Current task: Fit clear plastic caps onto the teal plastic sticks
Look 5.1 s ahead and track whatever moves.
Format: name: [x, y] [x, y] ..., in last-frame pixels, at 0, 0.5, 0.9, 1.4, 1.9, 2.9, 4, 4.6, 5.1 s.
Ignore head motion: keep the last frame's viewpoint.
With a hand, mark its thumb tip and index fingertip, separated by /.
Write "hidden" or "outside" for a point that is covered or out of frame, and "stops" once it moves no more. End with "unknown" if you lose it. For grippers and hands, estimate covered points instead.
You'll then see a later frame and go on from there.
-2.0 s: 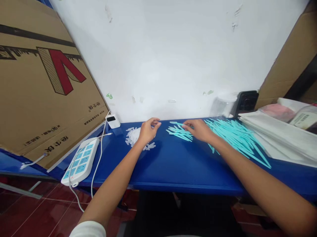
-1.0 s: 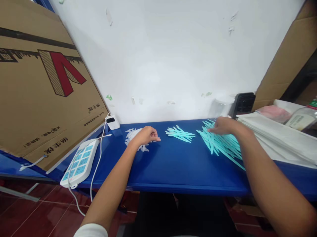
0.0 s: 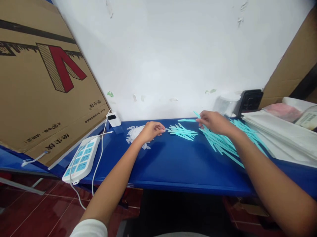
teal plastic stick: [188, 120] [183, 125] [181, 125] [178, 129] hidden hidden hidden hidden hidden
teal plastic stick: [202, 119] [193, 127] [195, 126] [190, 128] [194, 128] [182, 129] [181, 142] stops
clear plastic cap: hidden hidden hidden hidden [160, 122] [168, 128] hidden hidden hidden
clear plastic cap: hidden hidden hidden hidden hidden hidden hidden [155, 144] [159, 137]
left hand: [167, 131]/[165, 131] [167, 130]/[165, 129] [167, 130]/[166, 129] [170, 132]/[168, 130] [164, 125]/[161, 125] [169, 129]/[171, 128] [152, 149]/[152, 143] [156, 150]/[155, 145] [162, 141]/[158, 139]
right hand: [195, 121]/[201, 122] [185, 125]/[191, 126] [187, 124]/[193, 125] [183, 127]/[188, 128] [187, 123]/[191, 125] [183, 129]/[179, 129] [206, 134]/[215, 133] [207, 140]/[215, 138] [202, 137]/[212, 135]

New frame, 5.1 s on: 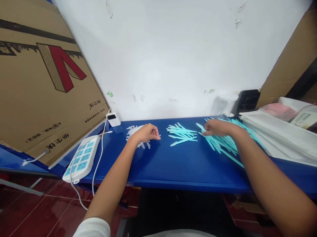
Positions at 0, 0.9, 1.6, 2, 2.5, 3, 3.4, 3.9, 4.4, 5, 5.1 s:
teal plastic stick: [204, 129] [184, 123] [179, 125] [178, 126] [177, 125] [177, 125] [174, 127] [178, 128] hidden hidden hidden
teal plastic stick: hidden [194, 132] [186, 131] [184, 131] hidden hidden hidden [179, 121] [187, 124] stops
clear plastic cap: [159, 136] [167, 128] [169, 126] [170, 128] [170, 127] [171, 127] [172, 130] [170, 127] hidden hidden hidden
left hand: [162, 140]/[158, 138] [168, 128]/[168, 129] [171, 128]/[169, 125] [173, 129]/[171, 126] [172, 127]/[169, 124] [172, 127]/[169, 123] [174, 129]/[171, 123] [171, 126]/[167, 121] [157, 136]/[154, 134] [155, 139]/[152, 138] [156, 138]/[153, 137]
right hand: [201, 135]/[210, 134] [186, 125]/[184, 124] [181, 128]/[182, 126] [180, 130]/[181, 126] [180, 130]/[182, 126] [180, 129]/[183, 126] [175, 129]/[179, 127] [179, 122]/[182, 123] [186, 124]/[186, 124] [183, 125]/[184, 125] [182, 126]/[183, 126]

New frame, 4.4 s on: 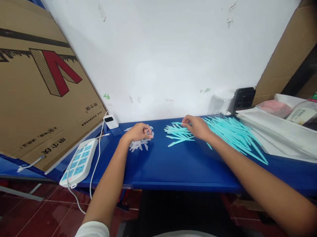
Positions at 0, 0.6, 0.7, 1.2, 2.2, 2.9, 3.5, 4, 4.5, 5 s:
teal plastic stick: [184, 124] [182, 125] [182, 126] [175, 129] [178, 127] hidden hidden hidden hidden hidden
teal plastic stick: hidden hidden hidden hidden hidden hidden [203, 132] [182, 122] [177, 122] [177, 123]
clear plastic cap: hidden [151, 137] [152, 137] [163, 130] hidden hidden hidden hidden hidden hidden
clear plastic cap: hidden hidden hidden [174, 152] [174, 152] [175, 149] [166, 127] [166, 125] stops
left hand: [154, 137]/[152, 135] [153, 141]/[149, 139] [154, 139]/[151, 138] [163, 129]/[162, 127] [168, 135]/[164, 133] [179, 149]/[175, 150] [169, 128]/[169, 124] [166, 125]/[164, 125] stops
right hand: [182, 124]/[183, 124] [179, 125]/[181, 126] [178, 126]/[180, 127] [175, 128]/[177, 129] [178, 126]/[180, 127] [206, 137]/[209, 134] [203, 137]/[210, 135] [186, 123]/[190, 124] [183, 123]/[186, 124] [183, 123]/[186, 125]

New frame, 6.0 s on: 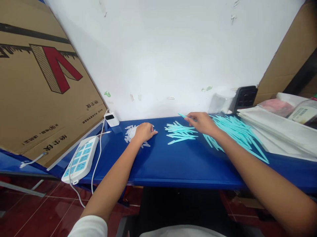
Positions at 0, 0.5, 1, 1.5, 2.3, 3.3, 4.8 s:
teal plastic stick: [186, 118] [181, 123] [179, 128] [179, 127] [178, 127] [177, 130] hidden
clear plastic cap: [156, 132] [159, 134] [165, 130] [166, 129] [166, 129] [169, 130] hidden
left hand: [157, 132]/[152, 133] [161, 134]/[157, 135] [166, 130]/[165, 131] [168, 130]/[168, 130] [168, 129]/[167, 130] [171, 131]/[170, 132] [160, 142]/[158, 140]
right hand: [185, 119]/[186, 122] [181, 124]/[184, 130] [180, 129]/[176, 128] [180, 128]/[178, 129] [181, 127]/[179, 127] [176, 130]/[175, 131] unknown

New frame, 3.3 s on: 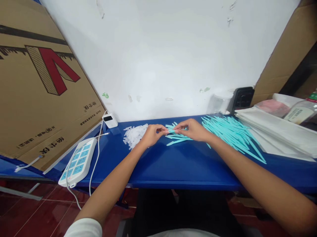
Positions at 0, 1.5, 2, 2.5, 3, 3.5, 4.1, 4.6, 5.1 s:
teal plastic stick: hidden hidden hidden hidden [187, 122] [177, 125] [176, 129] [167, 137] [167, 137]
teal plastic stick: hidden hidden hidden hidden [186, 119] [186, 119] [184, 122] [187, 121] [178, 124]
clear plastic cap: hidden [157, 139] [158, 133] [161, 127] [162, 124] [164, 125] [167, 129] [161, 134] hidden
left hand: [170, 131]/[169, 133] [159, 143]/[157, 141] [157, 135]/[158, 136] [161, 126]/[161, 127] [164, 125]/[162, 125] [164, 126]/[163, 125] [170, 130]/[168, 129] [160, 127]/[161, 124] [166, 128]/[162, 118]

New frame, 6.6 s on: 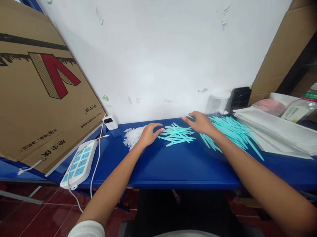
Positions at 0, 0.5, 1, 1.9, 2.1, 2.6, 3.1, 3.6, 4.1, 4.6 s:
teal plastic stick: [192, 118] [189, 118] [182, 126] [175, 128] [175, 128] [174, 130] hidden hidden hidden hidden
clear plastic cap: hidden [148, 131] [157, 133] [161, 131] [162, 131] [166, 133] hidden hidden hidden hidden
left hand: [164, 129]/[164, 127] [150, 132]/[145, 133] [156, 134]/[154, 135] [162, 132]/[162, 132] [163, 132]/[162, 133] [168, 132]/[167, 133] [146, 131]/[145, 129] [149, 135]/[148, 131] [148, 131]/[149, 131] [152, 127]/[152, 129]
right hand: [183, 118]/[186, 121] [190, 120]/[187, 123] [179, 127]/[180, 127] [178, 127]/[178, 128] [178, 127]/[178, 128] [175, 129]/[174, 129] [194, 118]/[195, 119] [204, 136]/[211, 129] [204, 131]/[209, 130] [196, 120]/[198, 123]

